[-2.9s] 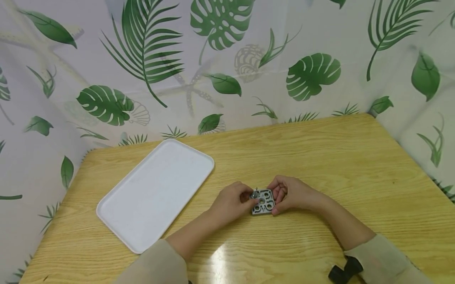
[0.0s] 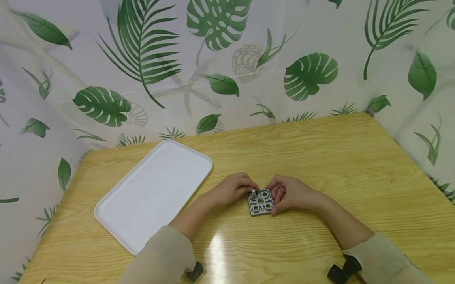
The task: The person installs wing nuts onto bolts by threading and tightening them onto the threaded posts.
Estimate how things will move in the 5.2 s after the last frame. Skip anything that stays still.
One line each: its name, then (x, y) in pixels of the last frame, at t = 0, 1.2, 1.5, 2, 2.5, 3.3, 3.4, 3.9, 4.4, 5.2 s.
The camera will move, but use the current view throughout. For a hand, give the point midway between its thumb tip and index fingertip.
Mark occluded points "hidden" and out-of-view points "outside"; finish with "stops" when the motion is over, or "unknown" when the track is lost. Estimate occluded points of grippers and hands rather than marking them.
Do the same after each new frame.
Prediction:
left hand: (261, 186) (251, 188) (259, 194) (257, 189) (262, 186) (257, 193) (258, 193) (257, 186) (261, 185) (257, 191)

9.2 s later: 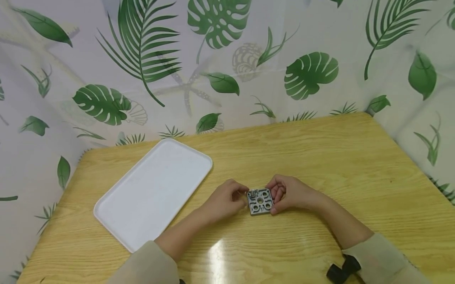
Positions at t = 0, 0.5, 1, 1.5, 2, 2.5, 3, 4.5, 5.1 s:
left hand: (253, 191) (258, 190) (259, 184) (256, 181) (258, 191) (255, 188) (258, 184) (254, 190) (257, 185)

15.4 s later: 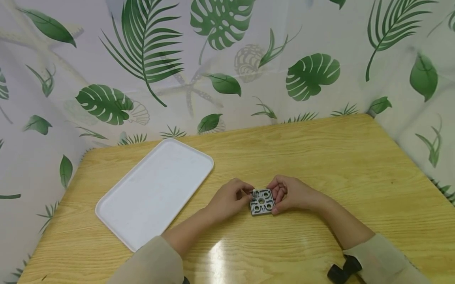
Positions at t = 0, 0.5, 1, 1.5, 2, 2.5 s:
left hand: (258, 189) (257, 191) (257, 187) (258, 187) (255, 183) (248, 184)
right hand: (274, 195) (274, 195) (273, 195) (274, 195) (273, 193) (275, 185)

